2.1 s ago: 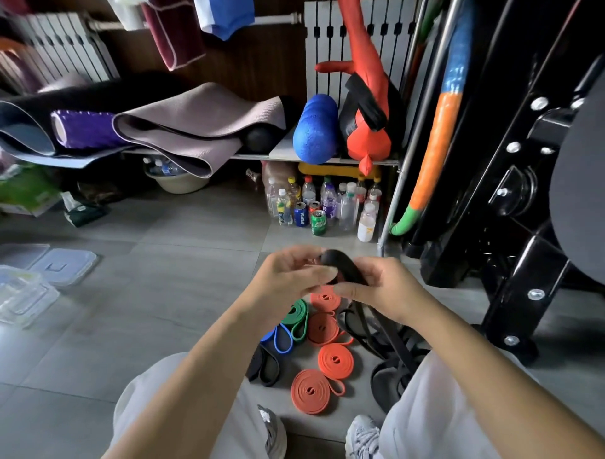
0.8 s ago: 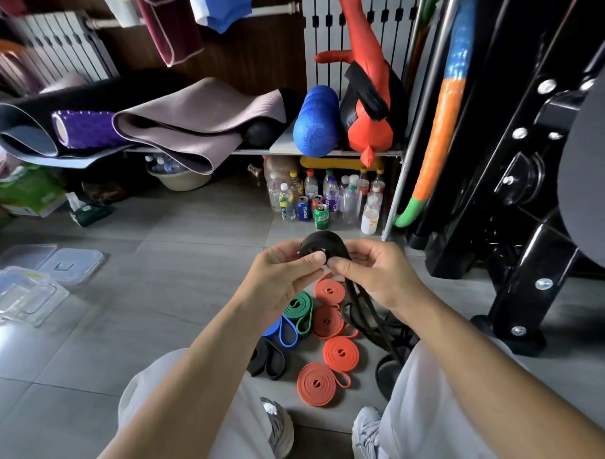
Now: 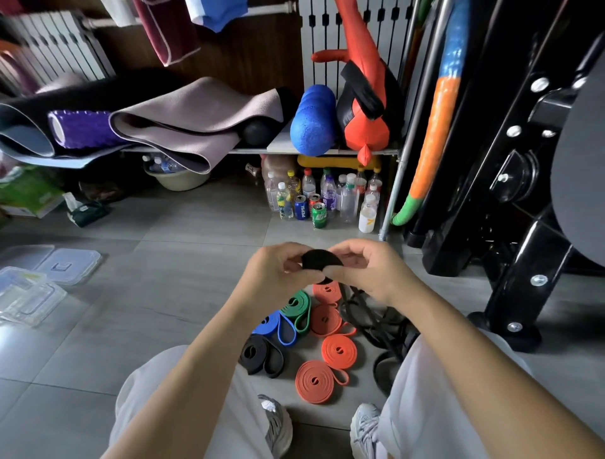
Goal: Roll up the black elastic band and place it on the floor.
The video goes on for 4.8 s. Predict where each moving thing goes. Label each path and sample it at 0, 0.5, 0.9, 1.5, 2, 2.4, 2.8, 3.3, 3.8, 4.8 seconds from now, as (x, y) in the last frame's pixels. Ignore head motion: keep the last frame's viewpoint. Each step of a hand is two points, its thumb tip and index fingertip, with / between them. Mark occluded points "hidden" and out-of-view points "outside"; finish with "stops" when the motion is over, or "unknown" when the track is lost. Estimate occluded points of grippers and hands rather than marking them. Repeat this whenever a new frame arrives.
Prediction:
black elastic band: (320, 261) (329, 243) (335, 270) (337, 238) (345, 271) (337, 232) (357, 231) (342, 260) (308, 214) (313, 368)
left hand: (320, 276)/(323, 259) (327, 254)/(322, 235) (325, 275)/(342, 250) (335, 248)/(338, 224) (340, 276)/(346, 260) (329, 236)/(329, 217) (350, 239)/(347, 227) (341, 265)/(353, 246) (302, 206)/(303, 187) (314, 366)/(323, 353)
right hand: (321, 275)/(323, 256) (329, 263)/(331, 245) (333, 282)/(327, 268) (338, 259)/(339, 240) (343, 287)/(343, 271) (352, 263)/(357, 246) (358, 249)/(362, 233) (360, 314)/(357, 292) (397, 171)/(394, 160) (324, 381)/(318, 357)

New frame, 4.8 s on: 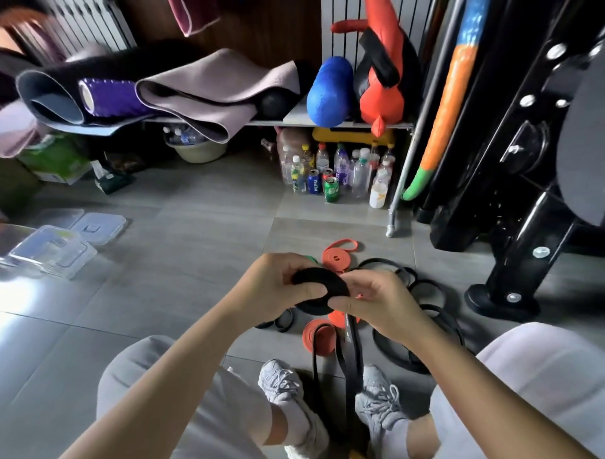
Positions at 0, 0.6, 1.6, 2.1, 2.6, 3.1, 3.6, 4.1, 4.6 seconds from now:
black elastic band: (320, 290) (325, 287) (325, 246) (322, 213) (329, 232) (339, 243) (332, 213) (326, 206) (333, 245)
left hand: (321, 288)/(328, 275) (328, 299)/(333, 275) (333, 258)/(331, 226) (321, 218)/(319, 201) (326, 237)/(330, 217) (334, 245)/(342, 224) (324, 222)/(322, 193) (316, 208)/(314, 196) (321, 242)/(338, 210)
right hand: (328, 302)/(324, 284) (332, 297)/(323, 274) (334, 265)/(328, 241) (345, 241)/(345, 213) (343, 250)/(341, 222) (339, 252)/(337, 232) (356, 234)/(351, 207) (346, 228)/(348, 203) (337, 254)/(330, 234)

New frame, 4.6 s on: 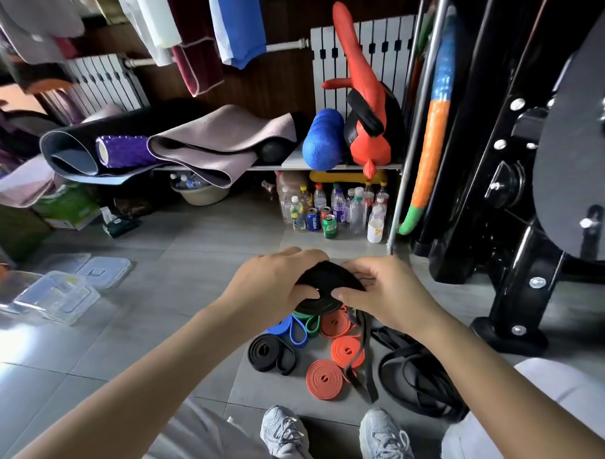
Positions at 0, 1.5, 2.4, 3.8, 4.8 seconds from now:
black elastic band: (327, 286) (324, 266) (318, 280) (317, 257) (307, 254)
left hand: (316, 283)/(330, 252) (305, 262)/(309, 247) (326, 265)/(329, 255) (296, 232)/(309, 227) (301, 256)/(293, 230)
right hand: (331, 293)/(324, 275) (350, 287)/(349, 262) (339, 288)/(343, 261) (350, 268)/(348, 245) (337, 263)/(338, 238)

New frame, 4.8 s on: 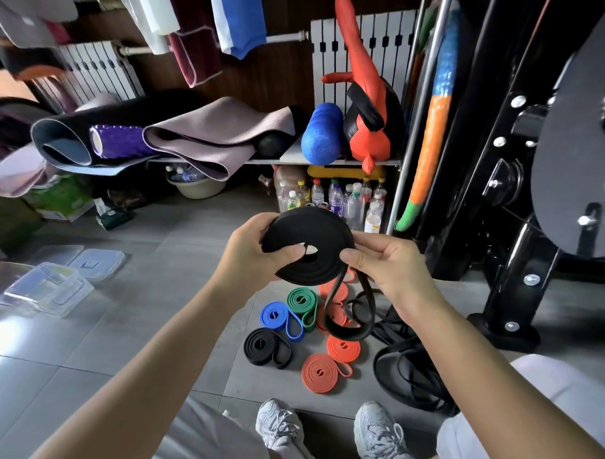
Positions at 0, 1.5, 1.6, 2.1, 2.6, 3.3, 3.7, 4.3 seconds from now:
black elastic band: (308, 246) (299, 255) (288, 253) (248, 260) (239, 330) (231, 369) (232, 372) (240, 369)
left hand: (302, 248)/(295, 222) (286, 250)/(285, 236) (276, 247)/(273, 237) (239, 246)/(237, 249) (231, 325)/(244, 333) (230, 373)/(235, 374) (232, 372)/(222, 398) (300, 364)/(291, 348)
right hand: (338, 256)/(340, 231) (330, 252)/(327, 229) (319, 256)/(319, 233) (251, 262)/(265, 248) (241, 332)/(254, 324) (262, 355)/(266, 352) (256, 356)/(264, 350) (356, 349)/(363, 346)

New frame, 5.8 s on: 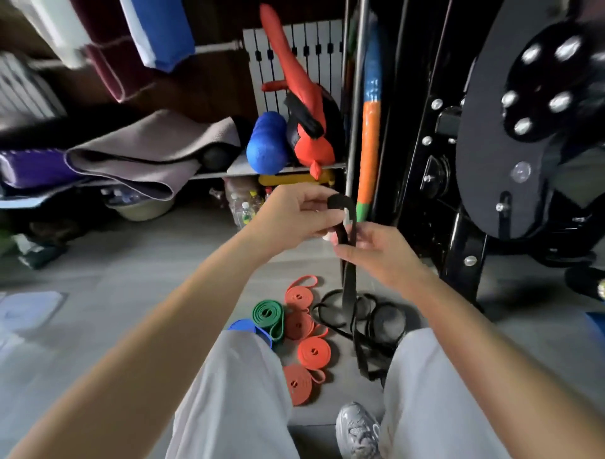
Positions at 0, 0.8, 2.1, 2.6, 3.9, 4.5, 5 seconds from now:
black elastic band: (344, 227) (298, 337) (296, 325) (309, 328) (258, 259) (278, 303) (274, 314)
left hand: (339, 216)/(345, 204) (292, 369)/(285, 315) (287, 345)/(288, 328) (311, 348)/(308, 330) (252, 274)/(251, 255) (271, 323)/(269, 299) (263, 331)/(267, 312)
right hand: (333, 253)/(332, 238) (290, 355)/(289, 336) (288, 348)/(289, 326) (309, 346)/(306, 325) (267, 295)/(268, 291) (274, 328)/(268, 315) (278, 346)/(268, 326)

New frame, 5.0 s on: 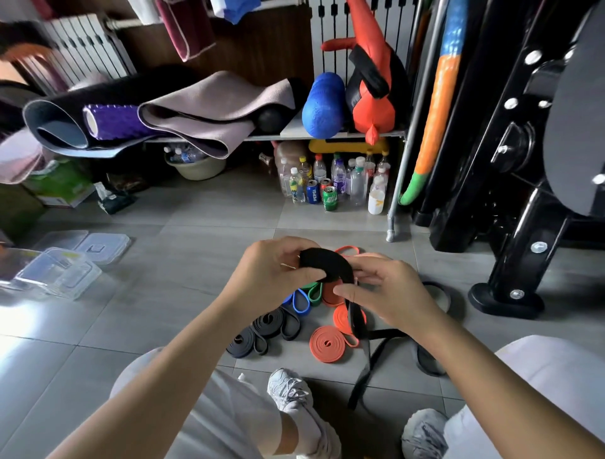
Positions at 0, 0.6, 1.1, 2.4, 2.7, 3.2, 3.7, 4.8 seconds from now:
black elastic band: (325, 265) (343, 289) (341, 276) (319, 243) (320, 273) (312, 270) (307, 270) (293, 214)
left hand: (318, 275)/(325, 256) (334, 292)/(342, 264) (328, 279)/(337, 260) (316, 256)/(315, 230) (318, 272)/(323, 258) (306, 271)/(312, 255) (301, 270)/(307, 255) (286, 211)/(291, 192)
right hand: (332, 290)/(326, 268) (340, 298)/(333, 281) (341, 300)/(340, 276) (327, 261)/(325, 240) (323, 286)/(312, 270) (331, 281)/(320, 271) (335, 290)/(324, 276) (313, 235)/(308, 220)

